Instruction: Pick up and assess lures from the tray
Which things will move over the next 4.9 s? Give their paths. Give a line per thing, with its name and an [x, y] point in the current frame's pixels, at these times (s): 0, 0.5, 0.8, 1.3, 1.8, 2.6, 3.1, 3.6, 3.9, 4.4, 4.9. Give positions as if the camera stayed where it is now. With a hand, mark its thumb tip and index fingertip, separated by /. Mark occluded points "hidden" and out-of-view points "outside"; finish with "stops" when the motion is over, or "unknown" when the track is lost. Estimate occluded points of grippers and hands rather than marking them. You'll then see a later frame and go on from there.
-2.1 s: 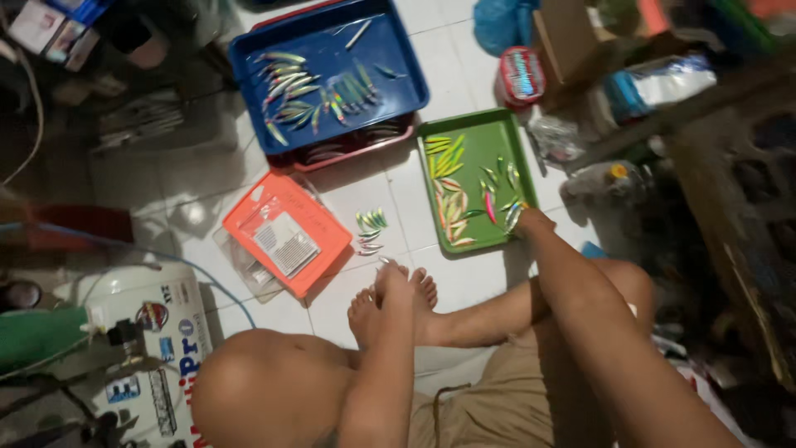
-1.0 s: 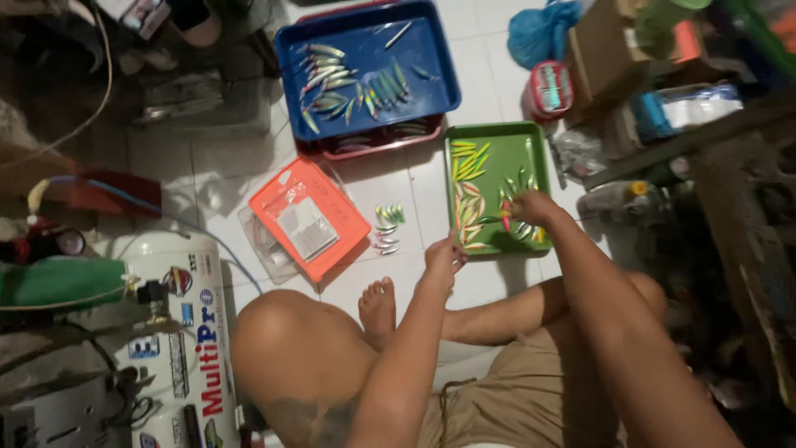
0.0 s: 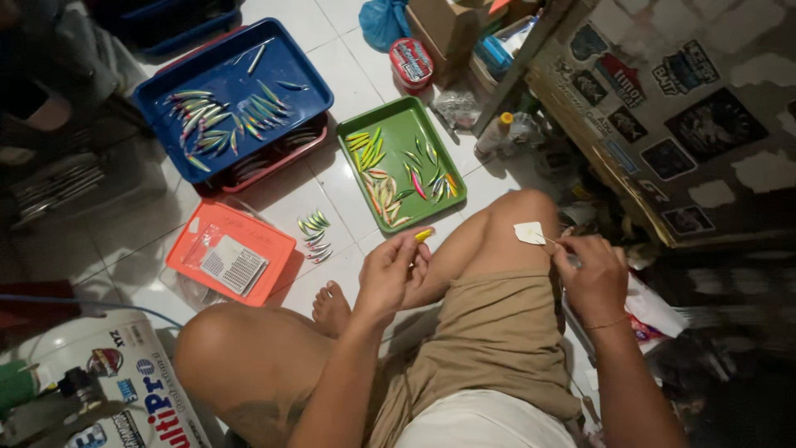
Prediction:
yellow lure with orange head: [423, 235] [433, 238] [430, 237] [455, 248] [459, 255] [460, 257] [456, 253] [447, 243] [450, 246] [453, 248] [460, 256]
thin wooden toothpick: [547, 240] [542, 238] [542, 235] [528, 237] [480, 256] [480, 257] [533, 234] [544, 240] [542, 238] [540, 232] [490, 261]
left hand: [412, 240]/[430, 230] [425, 245]/[429, 233] [426, 247]/[432, 238] [453, 261]/[456, 254] [456, 266]/[460, 260] [458, 267]/[460, 260] [455, 265]/[455, 259] [434, 248]/[441, 246] [435, 248]/[442, 246] [440, 249]/[445, 246] [449, 256]/[452, 251]
right hand: [557, 248]/[559, 245] [552, 244]/[554, 242] [553, 243]/[554, 241] [539, 244]/[539, 238] [499, 264]/[500, 261] [495, 267]/[495, 264] [546, 239]/[545, 234] [554, 245]/[558, 244] [551, 243]/[554, 242] [556, 240]/[555, 235] [507, 265]/[506, 256]

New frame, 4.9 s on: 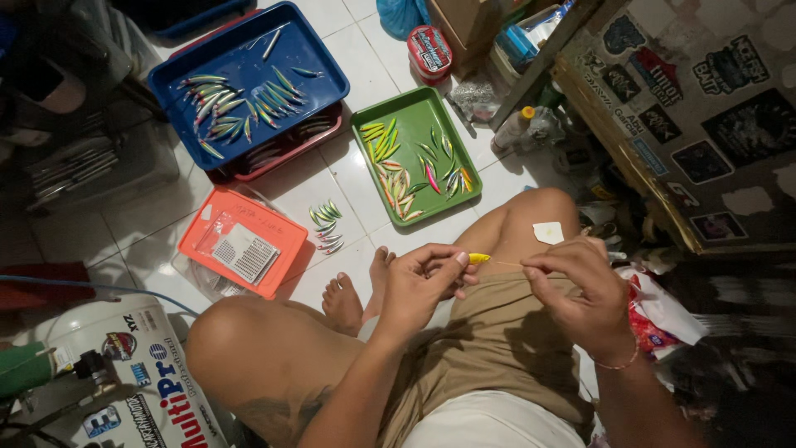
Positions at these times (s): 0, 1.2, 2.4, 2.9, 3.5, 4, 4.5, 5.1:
yellow lure with orange head: [478, 258] [477, 260] [363, 215] [353, 223] [357, 211] stops
yellow lure with orange head: [466, 179] [466, 179] hidden [455, 175] hidden hidden [409, 167] [426, 216]
left hand: [466, 257]/[468, 252] [463, 257]/[467, 254] [368, 216]/[365, 218] [359, 226]/[357, 227] [364, 228]/[366, 226] [378, 207]/[380, 205] [406, 174]/[413, 167] [422, 225]/[427, 229]
right hand: [527, 269]/[526, 260] [526, 269]/[525, 266] [436, 164]/[439, 164] [455, 180]/[454, 174] [455, 182]/[459, 183] [439, 156]/[440, 158] [415, 171]/[427, 138] [572, 233]/[568, 224]

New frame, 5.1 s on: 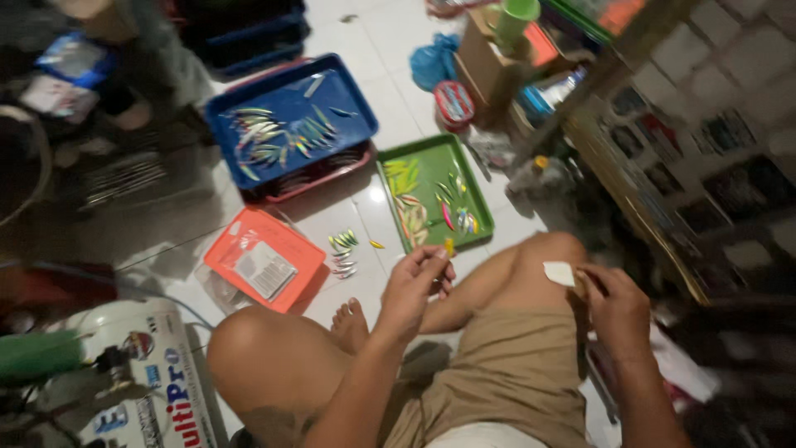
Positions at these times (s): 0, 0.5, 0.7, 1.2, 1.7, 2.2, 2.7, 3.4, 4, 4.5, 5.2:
yellow lure with orange head: [449, 248] [456, 248] [457, 247] [457, 247] [467, 262] [470, 271] [472, 271] [474, 272] [464, 257] [467, 263] [445, 258]
thin wooden toothpick: hidden [569, 278] [569, 276] [569, 279] [541, 278] [497, 278] [489, 273] [544, 281] [575, 285] [569, 278] [509, 269]
left hand: [445, 255]/[449, 259] [450, 255]/[456, 256] [451, 255]/[457, 256] [451, 255]/[458, 254] [464, 268]/[468, 267] [466, 278]/[467, 281] [469, 281]/[470, 282] [470, 283]/[469, 285] [456, 268]/[455, 264] [453, 266]/[459, 261] [428, 260]/[432, 251]
right hand: [583, 278]/[580, 269] [581, 282]/[581, 279] [581, 281]/[581, 278] [582, 279]/[582, 278] [544, 274]/[548, 258] [513, 288]/[511, 277] [506, 285]/[506, 276] [517, 286]/[514, 277] [585, 283]/[588, 279] [576, 283]/[580, 279] [533, 258]/[537, 251]

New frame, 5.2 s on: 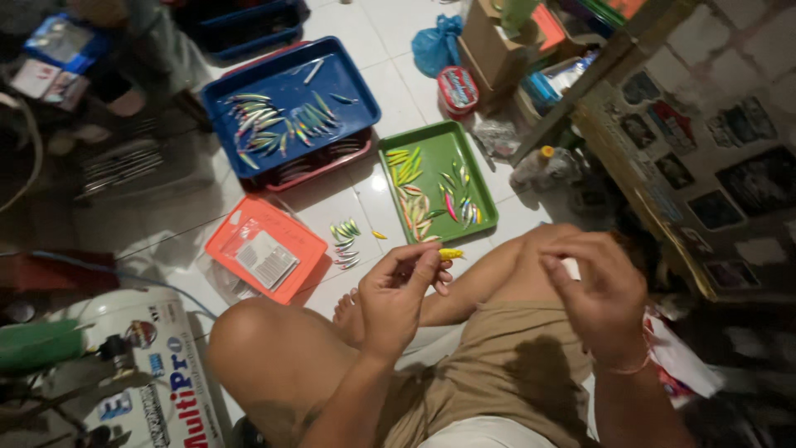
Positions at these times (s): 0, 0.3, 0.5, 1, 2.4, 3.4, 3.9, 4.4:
yellow lure with orange head: [450, 254] [438, 256] [435, 258] [433, 259] [435, 261] [437, 260] [409, 228] [354, 237]
thin wooden toothpick: [516, 265] [467, 260] [458, 260] [455, 260] [459, 264] hidden hidden hidden
left hand: [432, 256]/[436, 246] [421, 260]/[423, 248] [417, 262]/[420, 250] [416, 263]/[419, 251] [420, 263]/[421, 252] [424, 264]/[426, 257] [399, 233]/[399, 226] [366, 273]/[365, 265]
right hand: [541, 254]/[545, 247] [484, 262]/[484, 257] [476, 260]/[474, 258] [471, 260]/[468, 258] [478, 267]/[471, 263] [463, 289]/[458, 286] [605, 201]/[594, 208] [658, 191]/[654, 192]

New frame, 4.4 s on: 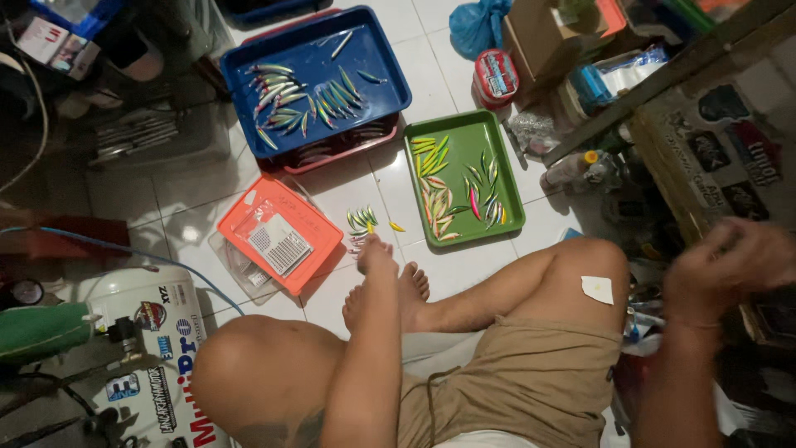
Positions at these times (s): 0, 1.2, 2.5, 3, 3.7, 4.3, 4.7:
yellow lure with orange head: [371, 230] [388, 229] stops
yellow lure with orange head: [504, 215] hidden hidden [504, 208] [470, 235] [438, 245] [436, 244]
left hand: [381, 270]/[379, 260] [392, 245]/[404, 251] [412, 249]/[421, 251] [414, 248]/[423, 250] [459, 221]/[465, 239] [447, 262]/[448, 239] [447, 259]/[448, 245]
right hand: [729, 233]/[723, 233] [495, 218]/[507, 221] [501, 215]/[505, 218] [496, 211]/[509, 215] [487, 241]/[490, 236] [629, 313]/[635, 304] [617, 308]/[621, 305]

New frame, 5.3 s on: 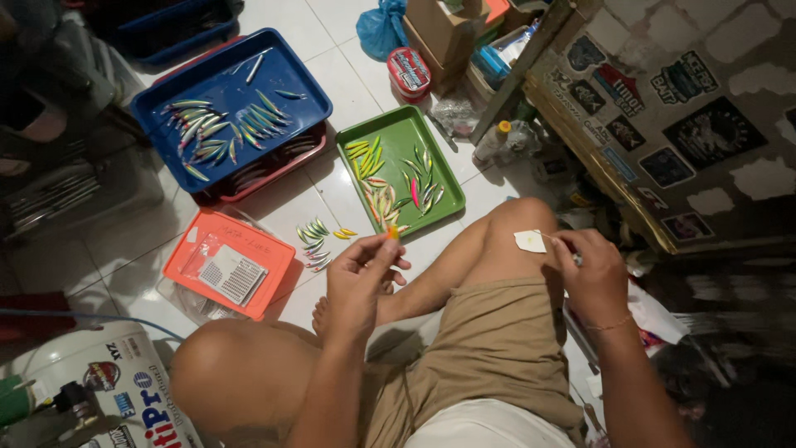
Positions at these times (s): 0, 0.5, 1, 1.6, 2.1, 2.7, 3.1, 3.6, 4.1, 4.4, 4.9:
yellow lure with orange head: [392, 233] [408, 249] [405, 250] [408, 250] [407, 248] [388, 238] [392, 242] [404, 245] [417, 258] stops
thin wooden toothpick: [542, 234] [493, 241] [419, 251] [422, 253] [491, 247] [543, 243] [540, 243] [543, 235] [462, 261] [445, 261] [444, 260]
left hand: [393, 243]/[393, 236] [408, 260]/[407, 256] [405, 262]/[402, 253] [407, 262]/[405, 253] [408, 261]/[406, 253] [381, 249]/[380, 242] [376, 246]/[383, 240] [390, 251]/[394, 241] [406, 261]/[406, 249] stops
right hand: [551, 243]/[553, 239] [462, 260]/[464, 250] [438, 256]/[436, 251] [438, 257]/[437, 253] [458, 249]/[457, 241] [552, 248]/[557, 245] [548, 248]/[552, 247] [552, 239]/[553, 237] [477, 266]/[477, 258] [461, 265]/[462, 258] [460, 263]/[458, 257]

